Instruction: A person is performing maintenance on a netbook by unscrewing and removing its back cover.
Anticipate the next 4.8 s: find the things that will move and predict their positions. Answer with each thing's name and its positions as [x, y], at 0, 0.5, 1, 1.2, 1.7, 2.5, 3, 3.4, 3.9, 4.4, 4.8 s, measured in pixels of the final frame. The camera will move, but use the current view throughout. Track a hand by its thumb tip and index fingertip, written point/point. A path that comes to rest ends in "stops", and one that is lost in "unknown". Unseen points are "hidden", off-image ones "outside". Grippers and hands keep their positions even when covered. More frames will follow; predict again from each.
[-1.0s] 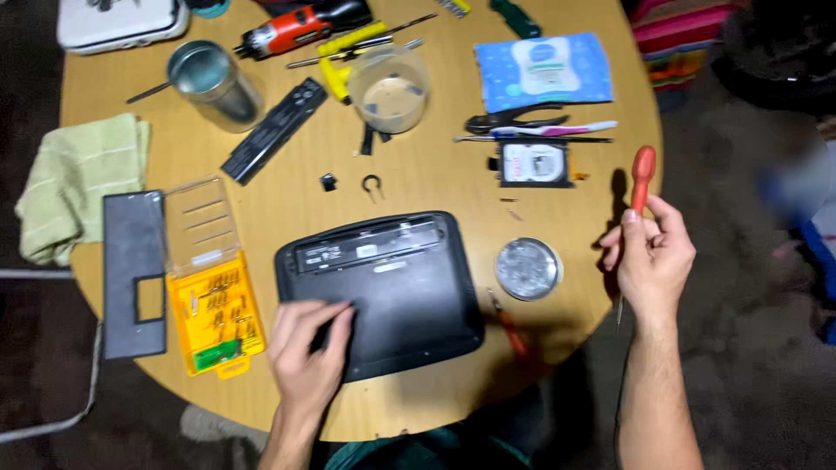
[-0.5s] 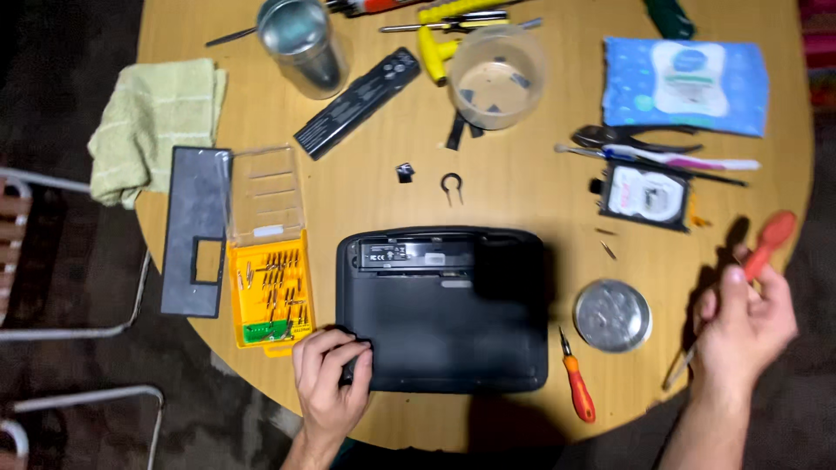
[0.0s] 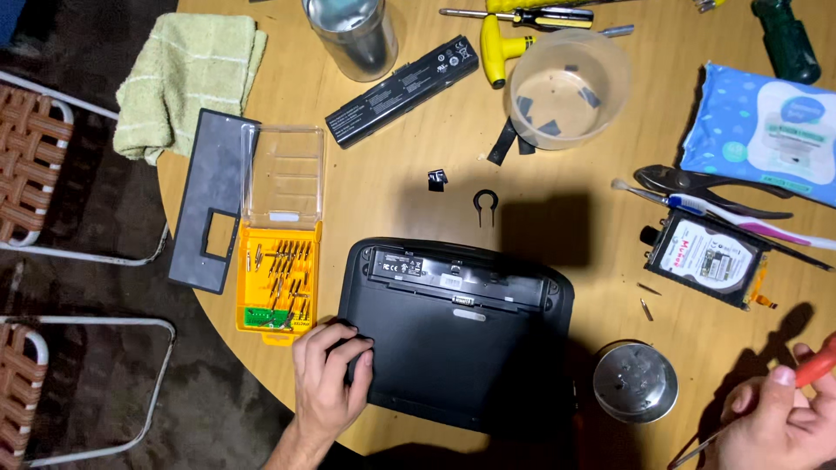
long red-handled screwdriver: [776, 392] [782, 389] [788, 387] [791, 389] [742, 360] [718, 361] [713, 359] [713, 359] [714, 360] [708, 374] [708, 374]
left hand: [367, 352]/[367, 339] [364, 352]/[366, 331] [356, 355]/[360, 332] [356, 355]/[364, 331] [356, 357]/[364, 330] [355, 366]/[350, 338] [324, 352]/[322, 349] [313, 357]/[314, 355] [398, 399]/[388, 346] [426, 425]/[493, 349] [423, 429]/[489, 357]
right hand: [785, 370]/[801, 354] [787, 368]/[797, 355] [809, 371]/[800, 354] [817, 376]/[802, 349] [734, 339]/[764, 324] [711, 346]/[737, 335] [704, 350]/[734, 335] [703, 348]/[727, 339] [723, 348]/[737, 347] [602, 398]/[612, 393] [512, 379]/[547, 342]

